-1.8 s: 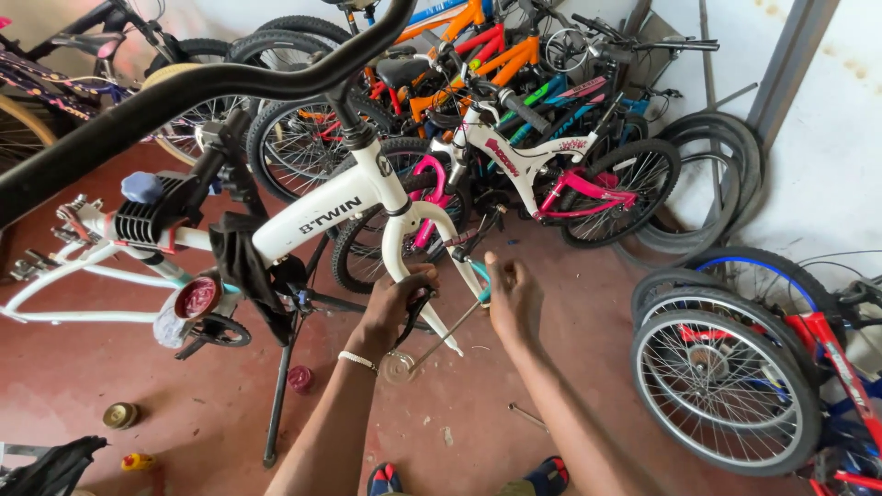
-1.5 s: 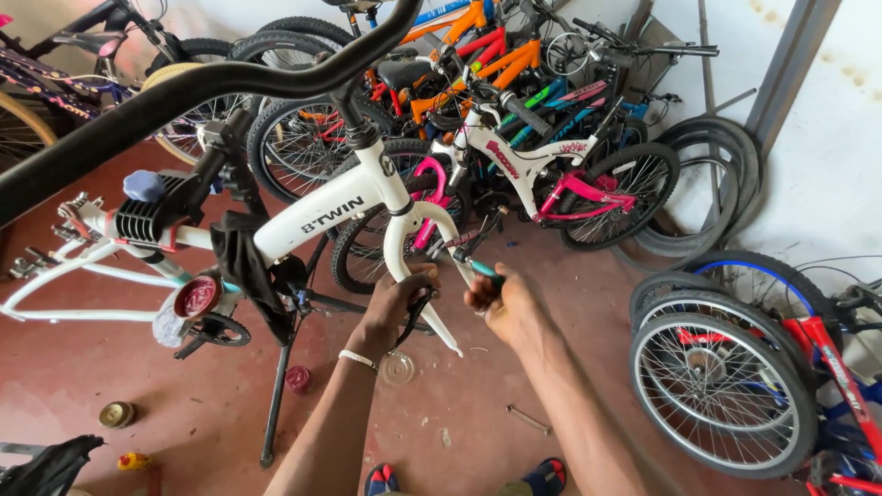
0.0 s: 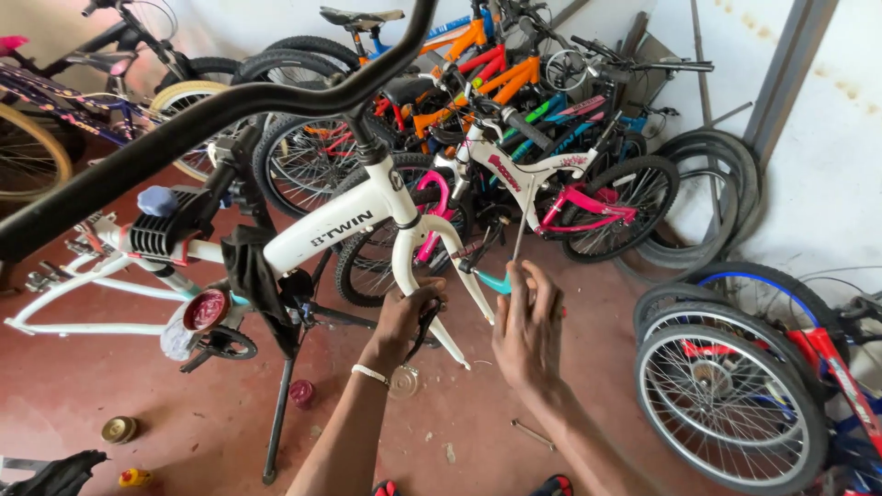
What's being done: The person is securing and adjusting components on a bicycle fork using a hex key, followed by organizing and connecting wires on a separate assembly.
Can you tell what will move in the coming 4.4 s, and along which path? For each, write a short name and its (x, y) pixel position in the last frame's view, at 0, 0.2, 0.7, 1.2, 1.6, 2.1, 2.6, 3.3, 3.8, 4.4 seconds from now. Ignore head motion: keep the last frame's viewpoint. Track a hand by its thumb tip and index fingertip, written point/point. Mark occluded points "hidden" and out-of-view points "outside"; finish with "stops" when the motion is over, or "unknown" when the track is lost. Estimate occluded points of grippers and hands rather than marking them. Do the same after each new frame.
teal T-handle hex key: (507, 280) (487, 280) (490, 274) (489, 278) (490, 279) (463, 321) (464, 322) (458, 307) (457, 314) (477, 284)
left hand: (444, 285)/(445, 282) (443, 284)/(447, 282) (450, 283)/(445, 303) (449, 278)/(447, 293) (451, 277)/(449, 288) (448, 283)/(447, 291) (447, 285)/(446, 293) (444, 285)/(441, 295) (435, 270)/(445, 286) (409, 295)/(410, 314)
right hand: (504, 299)/(512, 265) (489, 281)/(489, 266) (508, 290)/(513, 280) (505, 291)/(511, 282) (512, 288)/(510, 284) (444, 336)/(473, 342) (447, 332)/(475, 339) (449, 327)/(476, 327) (442, 329)/(467, 329) (468, 292)/(484, 298)

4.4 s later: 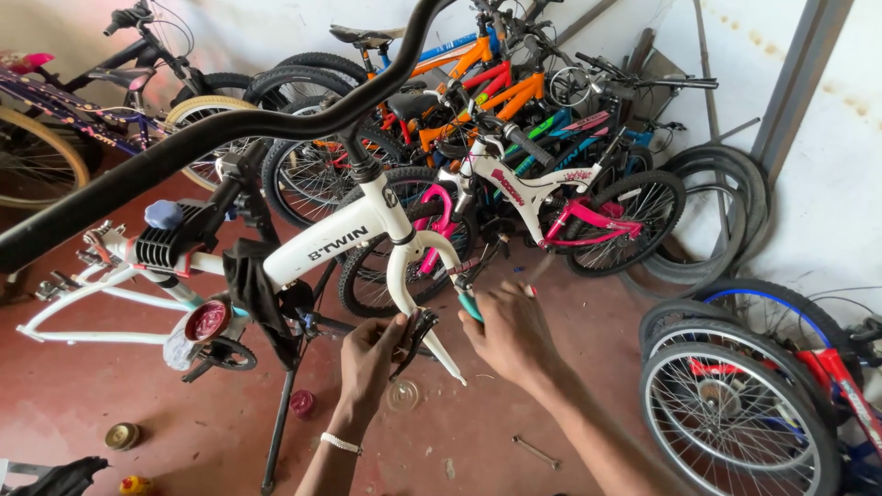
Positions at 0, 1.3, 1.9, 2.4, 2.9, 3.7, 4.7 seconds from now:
teal T-handle hex key: (473, 306) (448, 351) (457, 344) (470, 339) (479, 327) (485, 322) (475, 326)
black V-brake arm with pad: (416, 333) (437, 324) (443, 314) (446, 309) (448, 312) (453, 296) (467, 288)
left hand: (405, 317)/(406, 335) (427, 318)/(411, 314) (446, 300)/(457, 286) (444, 306)/(446, 294) (441, 338)/(448, 292) (467, 303)/(457, 306) (472, 262)/(464, 294)
right hand: (463, 314)/(480, 320) (433, 355)/(441, 373) (424, 356)/(441, 334) (444, 337)/(446, 324) (440, 322)/(457, 315) (457, 315)/(464, 316) (464, 315)/(469, 326)

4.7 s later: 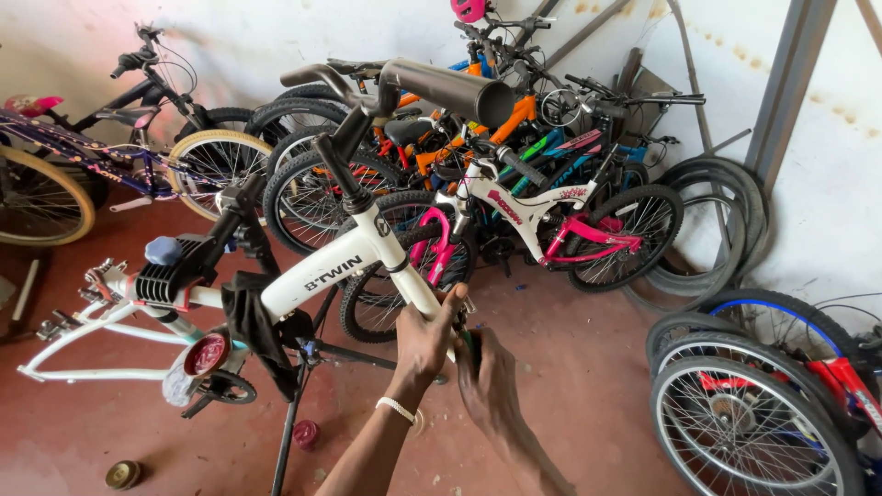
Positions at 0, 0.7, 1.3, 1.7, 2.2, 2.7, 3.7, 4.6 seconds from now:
teal T-handle hex key: (471, 347) (471, 342) (463, 351) (471, 355) (482, 366) (517, 414) (527, 413) (554, 382)
left hand: (464, 284)/(458, 316) (461, 285)/(447, 321) (466, 288)/(452, 319) (465, 289)/(449, 308) (465, 289)/(437, 319) (474, 285)/(428, 313) (475, 277)/(430, 303) (476, 267)/(470, 287)
right hand: (459, 337)/(465, 348) (460, 333)/(472, 341) (463, 323)/(463, 350) (469, 322)/(454, 344) (479, 337)/(467, 359) (532, 404)/(530, 408) (533, 402)/(528, 403) (552, 373)/(552, 369)

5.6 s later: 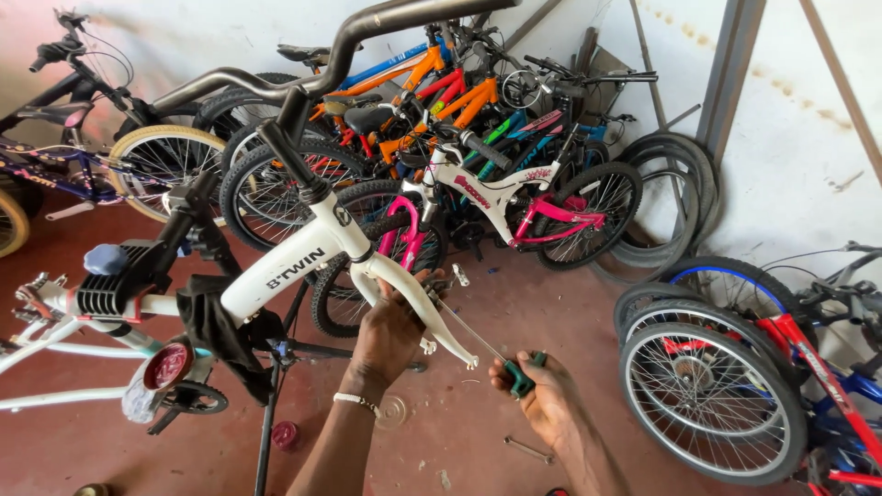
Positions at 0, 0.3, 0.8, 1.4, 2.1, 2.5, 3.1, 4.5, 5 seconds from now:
teal T-handle hex key: (518, 373) (520, 374) (518, 374) (513, 377) (497, 373) (498, 365) (504, 429) (497, 294) (486, 294)
black V-brake arm with pad: (437, 285) (438, 285) (434, 285) (435, 286) (434, 288) (434, 289) (440, 307) (438, 294) (440, 306)
left hand: (404, 296)/(425, 270) (409, 290)/(432, 270) (412, 286)/(420, 294) (412, 290)/(421, 291) (420, 325)/(417, 301) (410, 310)/(424, 308) (408, 296)/(437, 289) (319, 307)/(329, 321) (345, 296)/(365, 330)
right hand: (519, 355)/(516, 358) (523, 355)/(524, 358) (531, 347)/(525, 365) (516, 362)/(536, 353) (476, 359)/(484, 392) (483, 351)/(480, 379) (489, 421)/(494, 447) (490, 274)/(484, 280) (470, 283)/(471, 283)

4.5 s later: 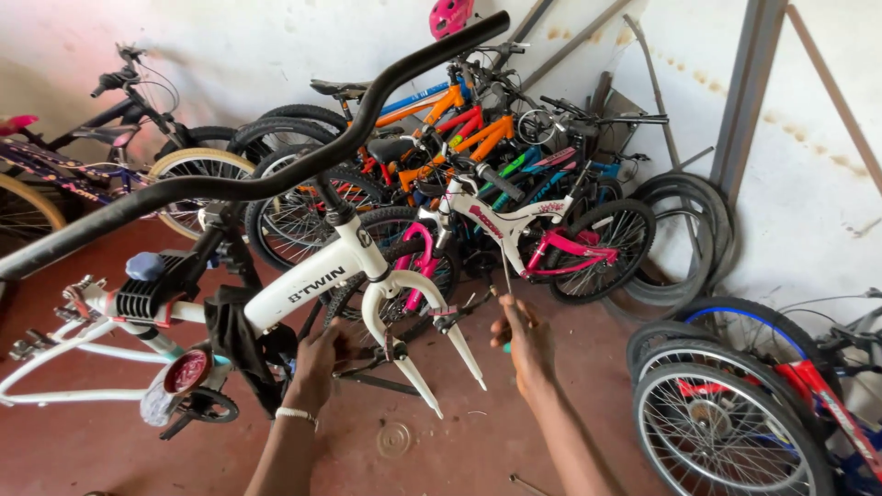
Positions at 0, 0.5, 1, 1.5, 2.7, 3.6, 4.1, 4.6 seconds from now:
teal T-handle hex key: (513, 317) (502, 316) (486, 342) (471, 352) (474, 375) (521, 400) (541, 392) (540, 389)
black V-brake arm with pad: (456, 314) (458, 326) (445, 346) (432, 347) (432, 349) (436, 347) (432, 342) (431, 341)
left hand: (340, 323)/(349, 337) (372, 308)/(388, 342) (435, 329)/(432, 329) (423, 332)/(425, 334) (413, 337)/(430, 340) (425, 327)/(435, 340) (425, 324)/(433, 338) (425, 323)/(437, 332)
right hand: (506, 297)/(501, 303) (487, 305)/(489, 305) (450, 342)/(457, 336) (434, 355)/(440, 347) (466, 358)/(463, 346) (504, 388)/(516, 380) (542, 378)/(535, 380) (540, 375)/(532, 377)

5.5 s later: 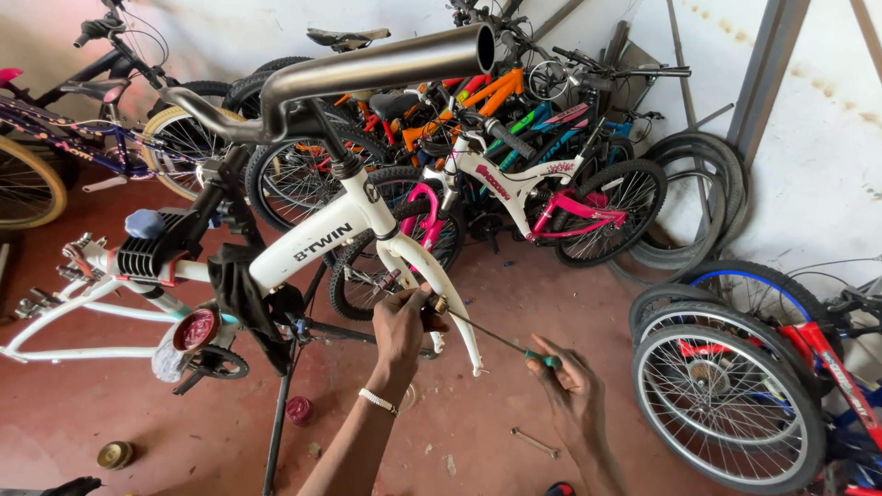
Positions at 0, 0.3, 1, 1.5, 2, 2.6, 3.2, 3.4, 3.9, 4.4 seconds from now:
teal T-handle hex key: (539, 358) (540, 366) (543, 361) (547, 356) (555, 323) (556, 309) (536, 335) (537, 343) (548, 360) (499, 360)
black V-brake arm with pad: (431, 307) (434, 309) (434, 308) (436, 309) (442, 299) (450, 296) (450, 306) (449, 304) (447, 305) (438, 308)
right hand: (533, 365)/(536, 337) (541, 347)/(546, 354) (547, 374)/(542, 355) (552, 351)/(556, 384) (565, 302)/(567, 339) (557, 281)/(556, 314) (543, 317)/(533, 344) (545, 327)/(539, 355) (561, 352)/(548, 350) (514, 352)/(502, 352)

